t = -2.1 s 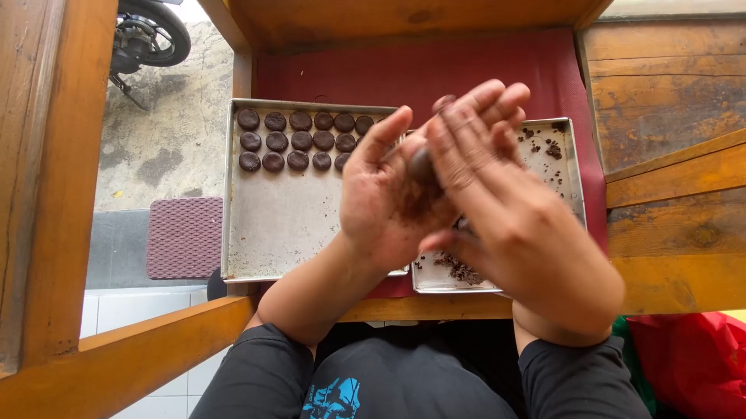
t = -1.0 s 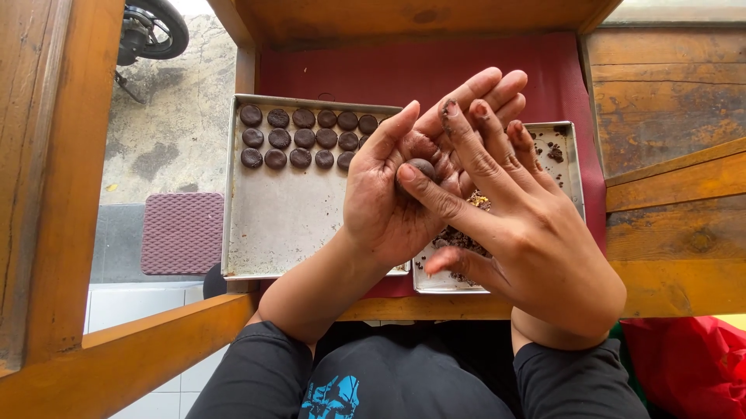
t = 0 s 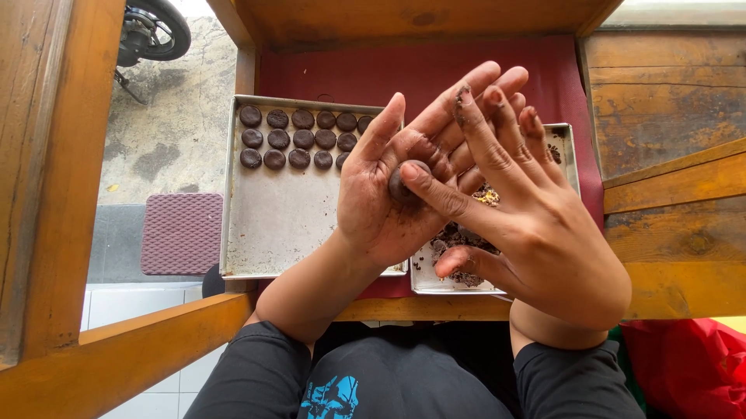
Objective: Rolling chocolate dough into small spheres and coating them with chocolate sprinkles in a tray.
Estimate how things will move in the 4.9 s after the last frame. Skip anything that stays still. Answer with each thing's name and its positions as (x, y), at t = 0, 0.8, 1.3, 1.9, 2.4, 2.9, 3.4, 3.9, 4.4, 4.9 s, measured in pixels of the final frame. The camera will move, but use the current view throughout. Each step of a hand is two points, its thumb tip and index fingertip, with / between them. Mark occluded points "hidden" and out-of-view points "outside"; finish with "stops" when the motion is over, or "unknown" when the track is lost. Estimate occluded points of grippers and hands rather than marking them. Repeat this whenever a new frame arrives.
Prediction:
round chocolate dough ball: (407, 182) (407, 174) (402, 177) (402, 184) (404, 178) (403, 180) (402, 176) (401, 184) (396, 186) (412, 202)
left hand: (402, 96)/(495, 69) (388, 96)/(473, 55) (382, 99)/(464, 45) (394, 95)/(465, 45) (377, 93)/(463, 45) (363, 92)/(468, 55) (363, 86)/(469, 52) (364, 93)/(469, 50) (363, 95)/(463, 42) (394, 101)/(492, 66)
right hand: (439, 272)/(407, 173) (423, 224)/(416, 179) (410, 266)/(384, 175) (436, 284)/(409, 166) (411, 281)/(386, 177) (398, 287)/(371, 184) (409, 280)/(381, 177) (430, 286)/(407, 165) (414, 274)/(390, 166) (431, 196)/(394, 173)

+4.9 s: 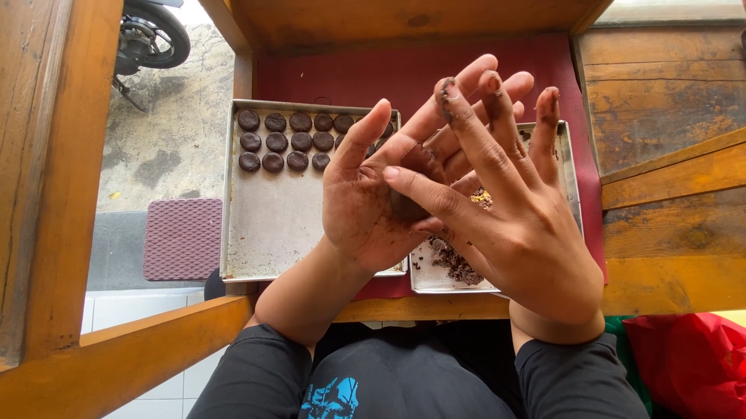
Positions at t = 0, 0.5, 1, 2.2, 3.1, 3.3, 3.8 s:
round chocolate dough ball: (408, 200) (413, 201) (412, 202) (395, 172) (396, 168) (392, 166) (396, 177)
left hand: (387, 101)/(485, 65) (397, 103)/(500, 72) (398, 101)/(500, 72) (388, 93)/(458, 44) (380, 90)/(453, 38) (372, 89)/(444, 34) (374, 93)/(453, 39)
right hand: (426, 194)/(390, 172) (443, 181)/(403, 175) (414, 223)/(405, 170) (406, 280)/(390, 168) (399, 265)/(371, 173) (396, 258)/(369, 170) (410, 277)/(393, 168)

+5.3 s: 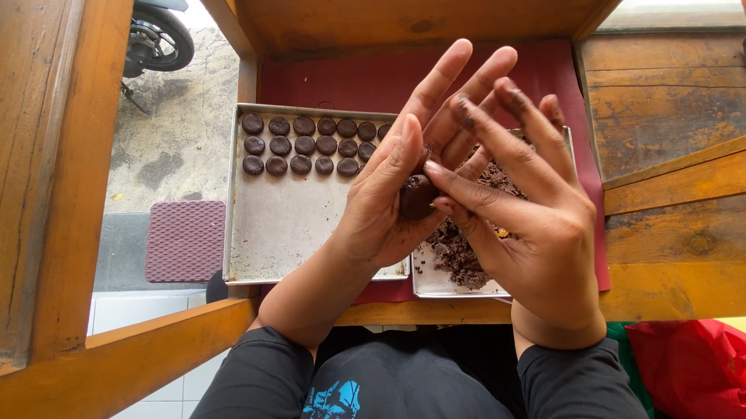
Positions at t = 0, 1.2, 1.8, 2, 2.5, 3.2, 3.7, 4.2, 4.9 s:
round chocolate dough ball: (416, 197) (419, 203) (417, 204) (420, 204) (423, 200) (420, 201) (414, 196) (411, 181) (403, 182)
left hand: (410, 124)/(465, 47) (394, 108)/(494, 63) (395, 109)/(493, 62) (395, 108)/(492, 62) (400, 107)/(489, 60) (411, 118)/(490, 56) (386, 107)/(478, 57) (386, 103)/(464, 51) (363, 102)/(442, 35)
right hand: (443, 190)/(426, 166) (440, 210)/(414, 183) (440, 204)/(419, 187) (440, 212)/(420, 184) (449, 200)/(435, 170) (442, 213)/(421, 180) (426, 205)/(413, 164) (417, 210)/(417, 179) (408, 257)/(390, 164)

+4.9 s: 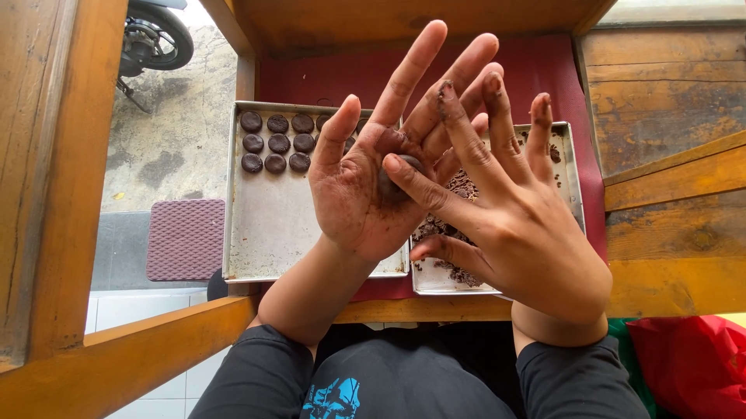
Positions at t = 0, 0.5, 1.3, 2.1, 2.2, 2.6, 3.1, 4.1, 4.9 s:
round chocolate dough ball: (399, 179) (397, 177) (401, 183) (404, 188) (402, 191) hidden hidden (362, 173) (389, 194)
left hand: (357, 99)/(438, 31) (352, 101)/(429, 26) (347, 118)/(418, 29) (349, 118)/(422, 29) (355, 124)/(427, 33) (367, 145)/(430, 37) (365, 146)/(433, 41) (57, 234)/(6, 143) (84, 218)/(45, 128)
right hand: (405, 255)/(386, 161) (507, 150)/(503, 79) (408, 197)/(416, 167) (413, 194)/(413, 158) (413, 199)/(413, 167) (407, 204)/(409, 181) (409, 207)/(410, 177) (363, 180)/(360, 171) (413, 207)/(406, 221)

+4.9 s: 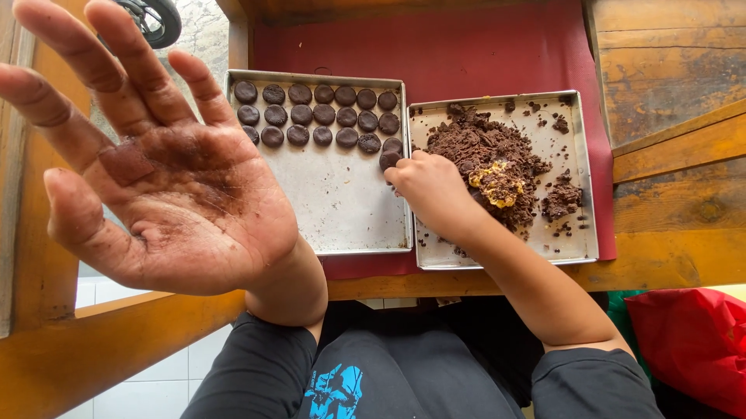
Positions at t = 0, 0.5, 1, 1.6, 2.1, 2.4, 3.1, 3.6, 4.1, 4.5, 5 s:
crumbly lump of chocolate dough: (562, 200) (562, 200) (562, 200) (562, 200) (556, 202) (551, 201) (564, 182) (555, 188) (549, 187) (536, 191) (566, 163)
left hand: (59, 177)/(9, 77) (62, 185)/(6, 86) (63, 187)/(11, 88) (72, 176)/(14, 79) (72, 174)/(16, 78) (69, 175)/(16, 82) (284, 149)/(313, 63) (313, 144)/(350, 63) (324, 146)/(358, 66) (333, 151)/(364, 70) (345, 159)/(379, 82)
right hand: (414, 181)/(406, 196) (412, 163)/(387, 151) (411, 182)/(398, 192) (421, 180)/(407, 176) (561, 217)/(557, 173) (550, 217)/(551, 180) (564, 184)/(562, 160) (540, 193)/(544, 166) (532, 187)/(533, 165) (518, 201)/(522, 168) (561, 168)/(560, 143)

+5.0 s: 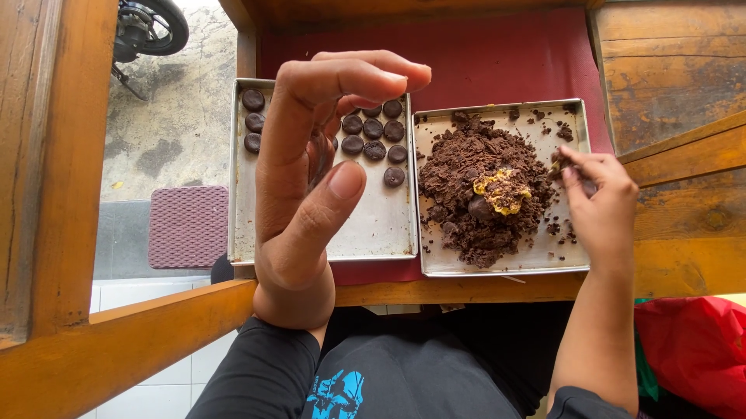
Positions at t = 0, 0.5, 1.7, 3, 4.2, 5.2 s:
crumbly lump of chocolate dough: (570, 170) (555, 147) (564, 122) hidden (426, 155) (419, 153)
left hand: (355, 168)/(388, 93) (351, 166)/(386, 92) (390, 158)/(425, 92) (381, 74)/(447, 39) (403, 67)/(462, 44) (402, 59)/(477, 24)
right hand: (565, 175)/(564, 150) (546, 150)/(545, 134) (553, 122)/(546, 106) (414, 154)/(395, 160) (481, 162)/(472, 119) (432, 159)/(405, 130)

